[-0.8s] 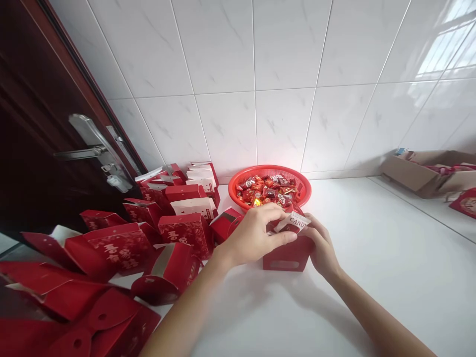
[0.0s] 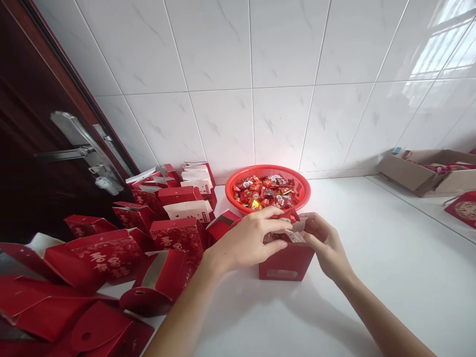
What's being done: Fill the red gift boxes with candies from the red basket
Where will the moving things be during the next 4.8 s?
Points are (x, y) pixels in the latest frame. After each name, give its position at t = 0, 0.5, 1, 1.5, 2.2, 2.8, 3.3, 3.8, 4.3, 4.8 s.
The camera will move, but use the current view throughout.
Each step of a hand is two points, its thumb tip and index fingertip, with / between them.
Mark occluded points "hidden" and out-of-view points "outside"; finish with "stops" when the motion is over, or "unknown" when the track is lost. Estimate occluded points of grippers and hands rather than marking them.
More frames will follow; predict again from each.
red gift box with oval window: (286, 258) (286, 258) (287, 258) (286, 259) (295, 238) (288, 244) (280, 237) (281, 238) (281, 242) (283, 244)
left hand: (284, 240)/(297, 235) (287, 235)/(291, 233) (282, 227)/(297, 226) (283, 237)/(295, 246) (289, 236)/(292, 244) (283, 228)/(287, 203) (276, 211)/(275, 201) (274, 211)/(273, 209) (276, 219)/(279, 218) (278, 224)/(282, 220)
right hand: (297, 231)/(296, 223) (295, 232)/(295, 228) (298, 229)/(298, 228) (296, 231)/(294, 229) (304, 226)/(304, 223) (308, 221)/(307, 221) (298, 225)/(290, 216) (295, 225)/(288, 221) (292, 224)/(286, 216) (300, 219)/(289, 220)

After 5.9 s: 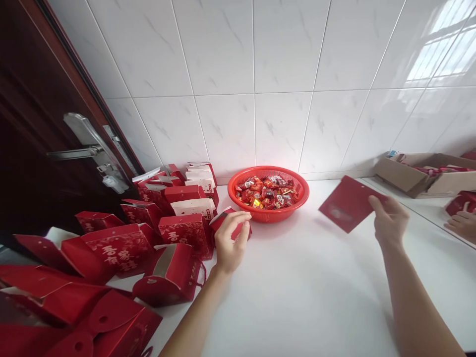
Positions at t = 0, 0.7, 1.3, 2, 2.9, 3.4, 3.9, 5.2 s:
red gift box with oval window: (350, 204) (398, 208) stops
small arched red gift box with cord handle: (225, 221) (237, 231) (251, 242) (264, 249) (265, 239) (263, 243) (262, 246) (273, 251)
left hand: (247, 221)/(251, 218) (238, 218)/(233, 208) (238, 220)/(241, 217) (254, 227)/(262, 223) (238, 230)/(249, 220) (244, 227)/(251, 221) (249, 223)/(252, 223) (251, 233)/(257, 219)
right hand: (368, 193)/(371, 198) (381, 199)/(420, 199) (313, 213)/(311, 208) (279, 235)/(278, 232) (287, 229)/(286, 235) (290, 226)/(286, 219) (275, 204)/(290, 215) (265, 202)/(264, 198)

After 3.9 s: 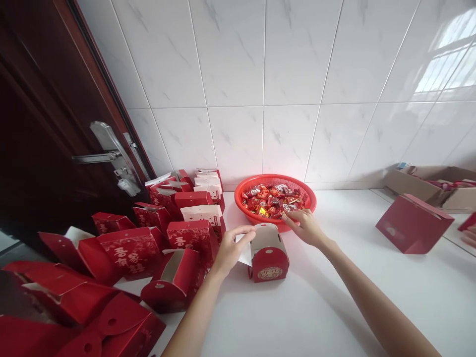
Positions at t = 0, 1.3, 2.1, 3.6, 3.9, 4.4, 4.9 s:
small arched red gift box with cord handle: (268, 255) (279, 261) stops
left hand: (256, 231)/(258, 231) (257, 241)/(263, 227) (263, 201)/(269, 200) (273, 221)/(274, 210) (274, 219)/(273, 208) (272, 216)/(272, 204) (272, 193)/(269, 198)
right hand: (281, 213)/(297, 225) (271, 211)/(271, 206) (283, 187)/(280, 188) (284, 197)/(282, 191) (287, 197)/(282, 186) (287, 212)/(276, 206) (271, 200)/(269, 191)

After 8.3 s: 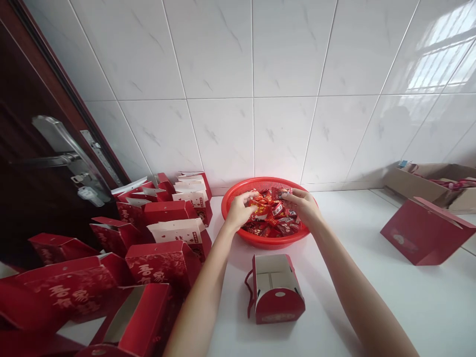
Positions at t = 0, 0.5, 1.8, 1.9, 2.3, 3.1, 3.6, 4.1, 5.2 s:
left hand: (255, 208)/(261, 196) (240, 200)/(245, 189) (272, 207)/(269, 207) (271, 204)/(266, 209) (255, 208)/(259, 212) (267, 231)/(270, 212) (266, 227)/(271, 214) (255, 201)/(259, 193) (265, 226)/(264, 215)
right hand: (280, 194)/(282, 197) (279, 195)/(280, 196) (274, 202)/(279, 200) (274, 202)/(279, 201) (279, 195)/(286, 195) (280, 194)/(287, 194) (281, 194)/(286, 194) (281, 194)/(286, 193) (277, 196)/(282, 197)

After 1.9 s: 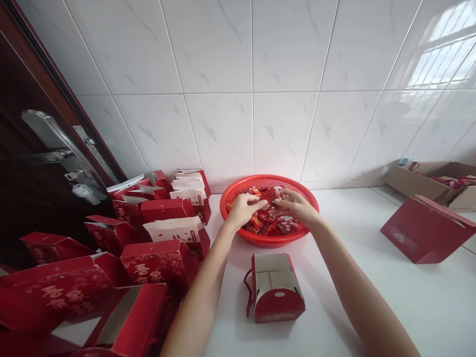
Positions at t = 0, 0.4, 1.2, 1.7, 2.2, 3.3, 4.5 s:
left hand: (270, 202)/(266, 208) (254, 206)/(258, 210) (266, 229)/(270, 210) (265, 225)/(271, 212) (254, 199)/(258, 191) (265, 224)/(263, 213) (273, 194)/(272, 197)
right hand: (273, 201)/(278, 199) (279, 193)/(286, 193) (280, 192)/(287, 191) (281, 192)/(286, 192) (281, 192)/(286, 191) (277, 194)/(282, 195) (273, 196)/(274, 195)

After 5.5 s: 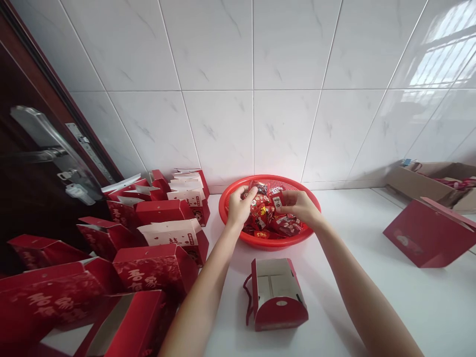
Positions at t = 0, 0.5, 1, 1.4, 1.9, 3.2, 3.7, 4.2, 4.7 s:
dark red candy packet with white label: (277, 203) (273, 191) (273, 191) (273, 194) (267, 190) (262, 188) (263, 188) (258, 182) hidden
left hand: (259, 186)/(257, 191) (261, 188)/(259, 190) (261, 190)/(265, 185) (266, 192)/(267, 187) (257, 189)/(257, 188) (256, 188)/(256, 188) stops
right hand: (275, 211)/(272, 201) (275, 193)/(277, 191) (275, 193)/(275, 190) (274, 194)/(274, 190) (282, 192)/(277, 192) (295, 203)/(292, 205) (303, 223)/(296, 222) (281, 203)/(283, 201) (281, 192)/(284, 191)

